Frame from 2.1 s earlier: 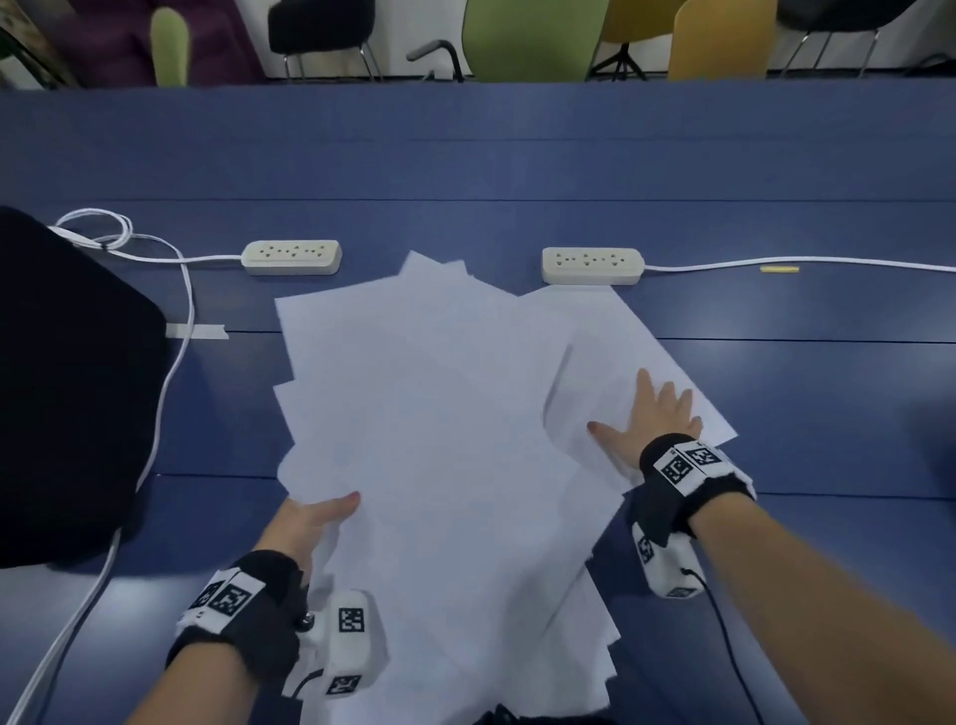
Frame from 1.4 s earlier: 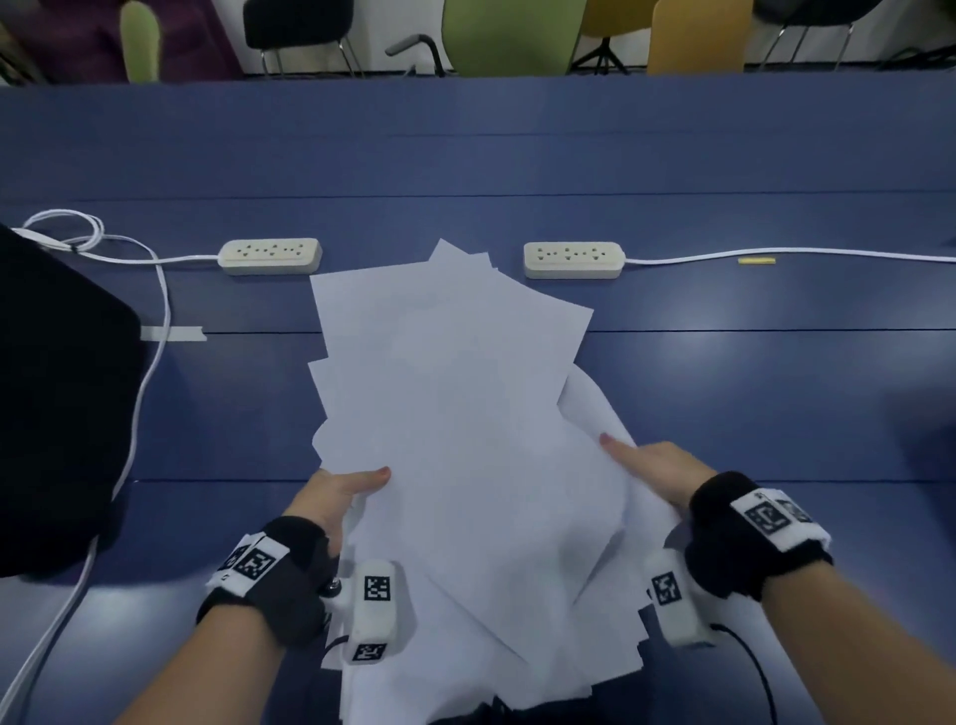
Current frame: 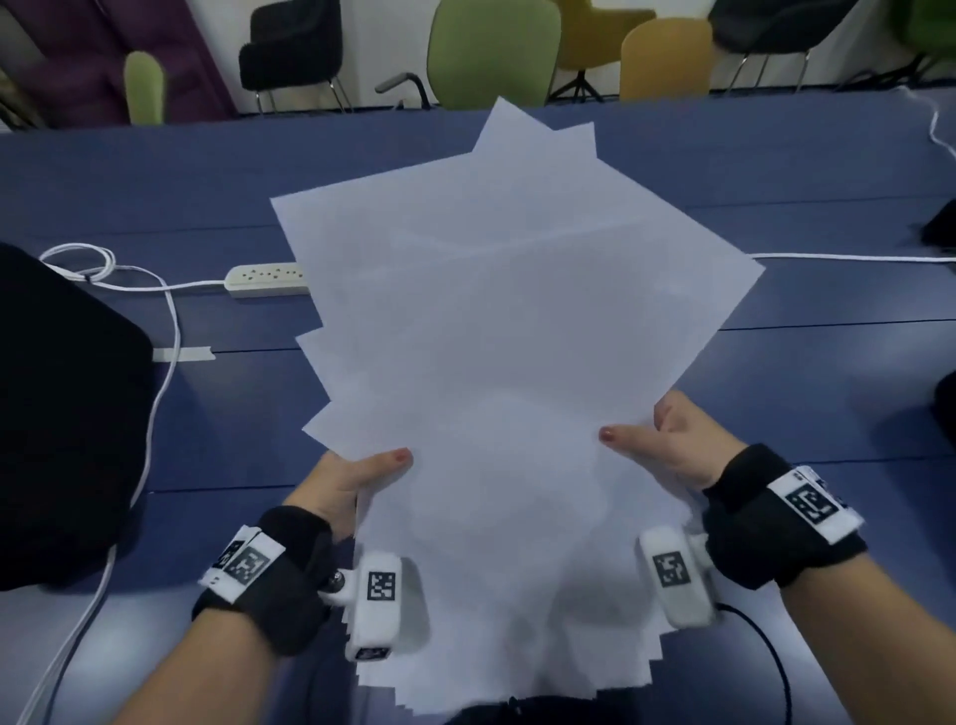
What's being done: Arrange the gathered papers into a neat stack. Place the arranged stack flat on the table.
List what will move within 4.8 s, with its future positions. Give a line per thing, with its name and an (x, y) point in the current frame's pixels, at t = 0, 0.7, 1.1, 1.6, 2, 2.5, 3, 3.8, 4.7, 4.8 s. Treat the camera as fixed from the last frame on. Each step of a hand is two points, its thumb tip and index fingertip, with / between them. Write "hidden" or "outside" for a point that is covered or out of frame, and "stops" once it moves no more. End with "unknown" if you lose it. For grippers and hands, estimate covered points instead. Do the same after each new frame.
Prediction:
stack of white paper sheets: (500, 411) (520, 237) (538, 226) (502, 267) (532, 252) (527, 215) (536, 243) (529, 223) (517, 301) (519, 301)
left hand: (413, 466)/(413, 429) (418, 365)/(389, 322) (407, 370)/(392, 335) (398, 342)/(301, 273) (425, 397)/(359, 306) (410, 333)/(388, 293) (321, 263)/(317, 251) (420, 322)/(366, 219) (435, 334)/(402, 279) (443, 342)/(422, 304)
right hand: (603, 431)/(653, 477) (587, 364)/(635, 374) (582, 350)/(594, 366) (612, 278)/(620, 290) (637, 259)/(704, 320) (595, 314)/(600, 306) (612, 329)/(611, 319) (616, 317)/(608, 295) (597, 315)/(635, 257) (593, 327)/(610, 292)

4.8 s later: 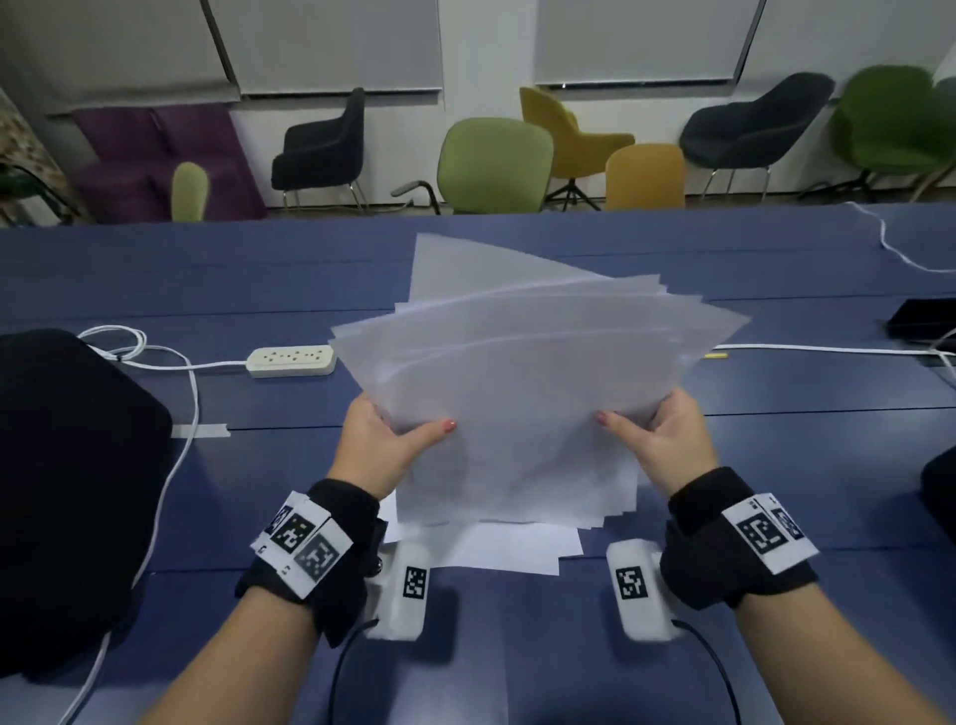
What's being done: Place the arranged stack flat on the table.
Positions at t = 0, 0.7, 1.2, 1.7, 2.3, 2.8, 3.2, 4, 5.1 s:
stack of white paper sheets: (523, 392) (507, 410) (505, 422) (499, 437) (404, 496) (405, 514) (424, 535) (448, 540) (502, 418)
left hand: (454, 428)/(436, 393) (447, 454)/(429, 412) (443, 430)/(416, 371) (442, 452)/(428, 420) (340, 467)/(337, 460) (337, 488)/(341, 482) (358, 507)/(360, 496) (386, 517)/(381, 508) (443, 434)/(423, 402)
right hand: (590, 416)/(604, 384) (572, 445)/(599, 394) (583, 419)/(610, 361) (579, 428)/(584, 406) (547, 470)/(575, 457) (481, 474)/(519, 396) (504, 510)/(553, 452) (526, 491)/(508, 489) (582, 452)/(580, 436)

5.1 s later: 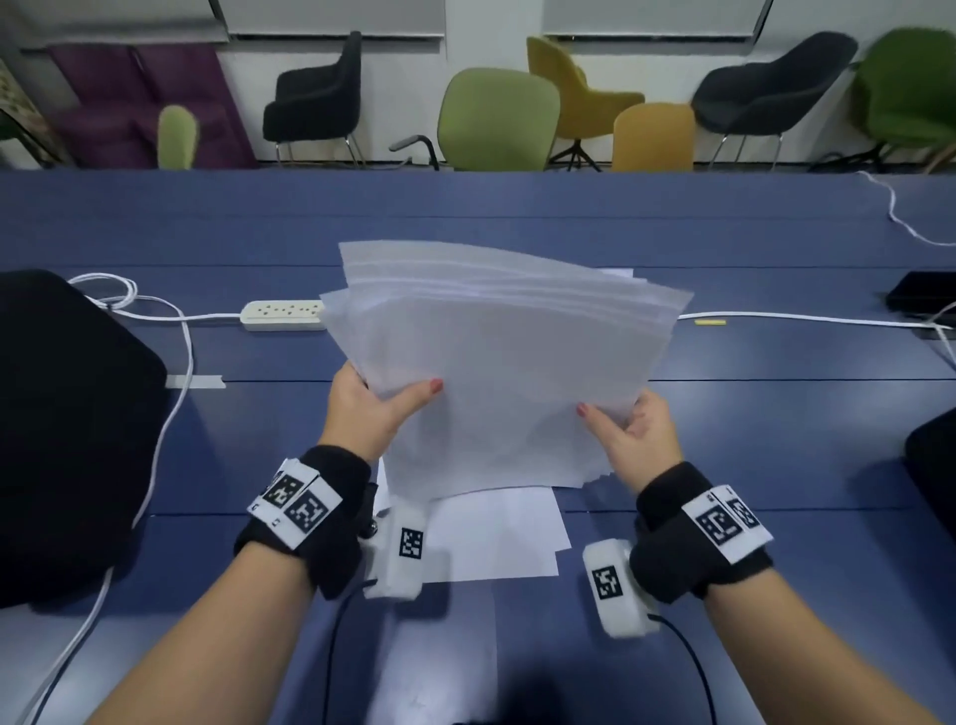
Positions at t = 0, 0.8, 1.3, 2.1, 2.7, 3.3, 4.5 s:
stack of white paper sheets: (500, 371) (420, 499) (426, 483) (515, 288) (510, 373) (513, 372) (531, 452)
left hand: (441, 385)/(421, 353) (360, 462)/(351, 461) (368, 449)/(367, 447) (420, 353)/(389, 310) (458, 363)/(398, 311) (432, 325)/(353, 227) (458, 455)/(431, 439)
right hand: (578, 407)/(578, 390) (546, 458)/(553, 437) (488, 432)/(500, 460) (593, 365)/(640, 320) (583, 387)/(620, 333) (602, 349)/(688, 238) (648, 436)/(657, 400)

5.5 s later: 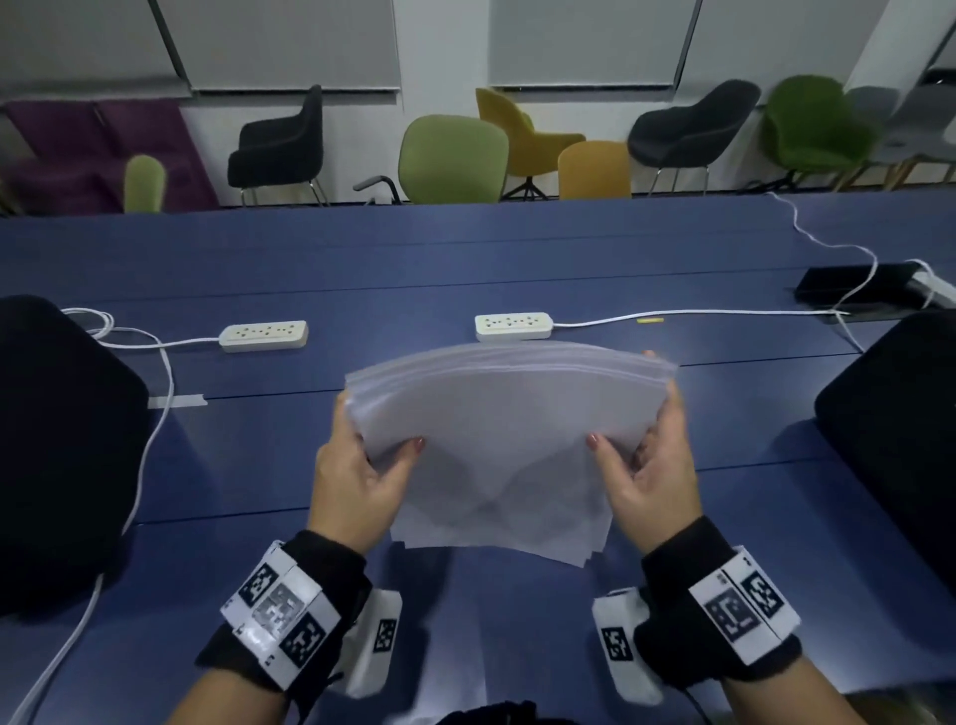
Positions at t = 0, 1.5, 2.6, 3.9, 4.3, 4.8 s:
stack of white paper sheets: (506, 448) (500, 436) (477, 443) (472, 360) (486, 453) (479, 466)
left hand: (432, 441)/(399, 382) (414, 432)/(402, 411) (421, 443)/(410, 417) (360, 387)/(348, 366) (367, 469)/(371, 443) (379, 490)/(376, 470)
right hand: (590, 435)/(631, 354) (592, 427)/(598, 395) (582, 382)/(602, 336) (579, 412)/(587, 390) (576, 477)/(576, 456) (575, 498)/(579, 481)

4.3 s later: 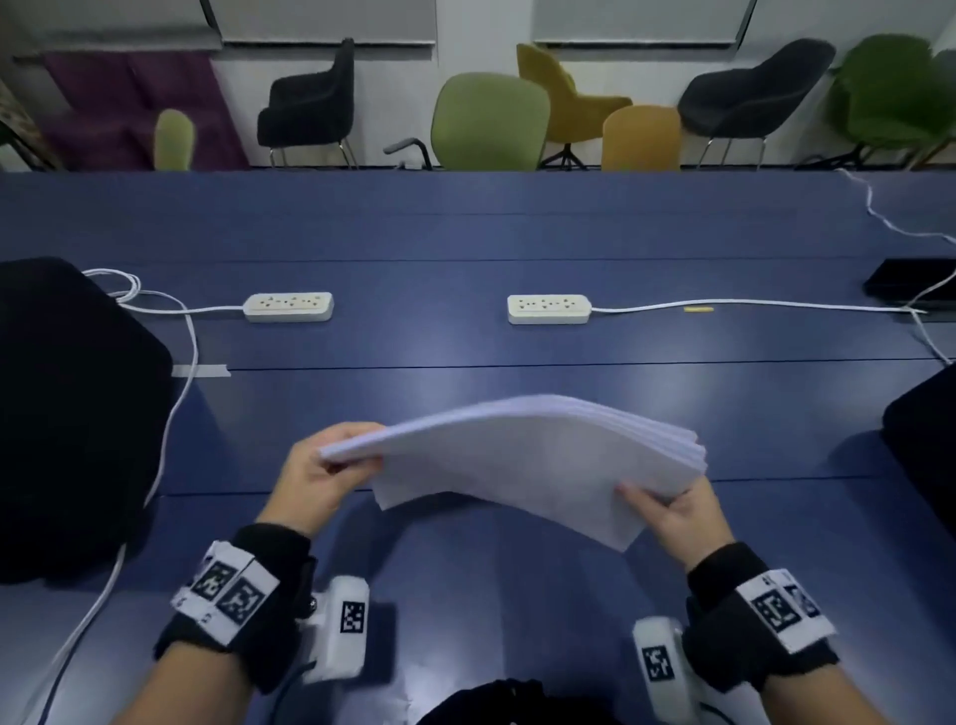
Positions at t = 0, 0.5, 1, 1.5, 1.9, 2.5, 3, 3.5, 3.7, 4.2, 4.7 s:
stack of white paper sheets: (520, 456) (511, 468) (505, 486) (502, 466) (499, 465) (492, 435) (490, 456) (506, 358) (526, 347) (509, 436) (507, 442)
left hand: (391, 465)/(397, 439) (402, 486)/(400, 467) (331, 401)/(339, 405) (355, 387)/(356, 401) (345, 388)/(366, 409) (380, 456)/(380, 448) (400, 488)/(398, 487) (416, 460)/(418, 433) (347, 426)/(364, 391) (435, 441)/(424, 413) (408, 423)/(316, 329)
right hand: (616, 486)/(620, 466) (613, 507)/(620, 491) (681, 416)/(673, 408) (660, 411)/(657, 421) (658, 411)/(640, 416) (612, 459)/(611, 448) (605, 477)/(604, 469) (586, 383)/(586, 349) (622, 385)/(602, 345) (581, 453)/(587, 421) (610, 427)/(711, 333)

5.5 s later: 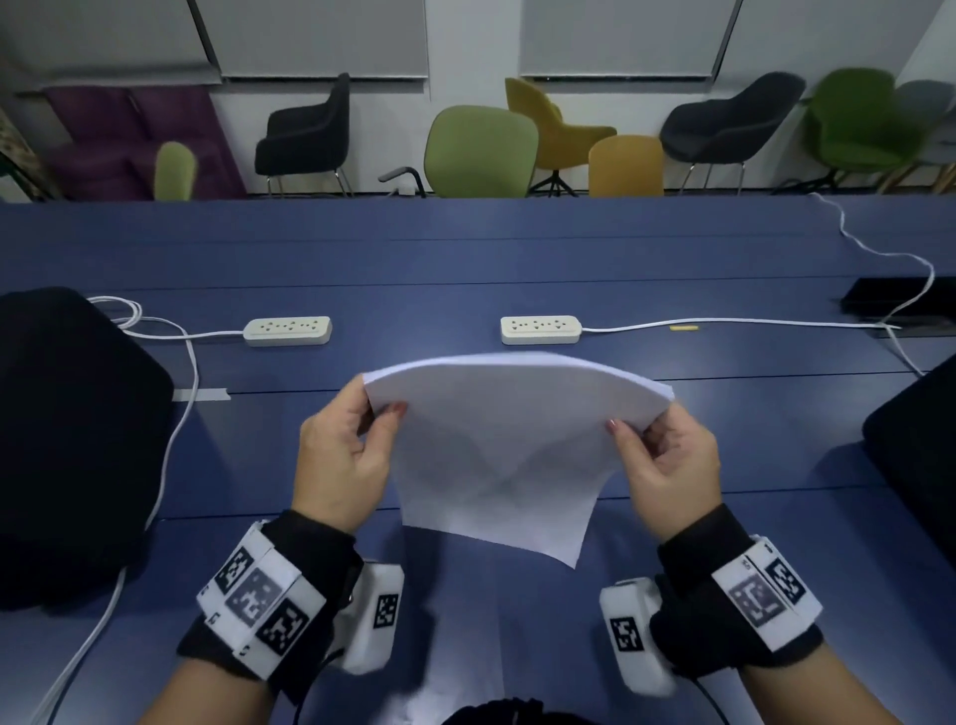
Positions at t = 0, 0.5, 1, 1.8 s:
stack of white paper sheets: (508, 448) (500, 449) (485, 447) (481, 503)
left hand: (400, 405)/(421, 377) (401, 443)/(402, 419) (398, 438)/(402, 432) (404, 485)/(406, 489)
right hand: (610, 420)/(607, 379) (580, 453)/(594, 406) (562, 449)/(570, 406) (553, 488)/(553, 472)

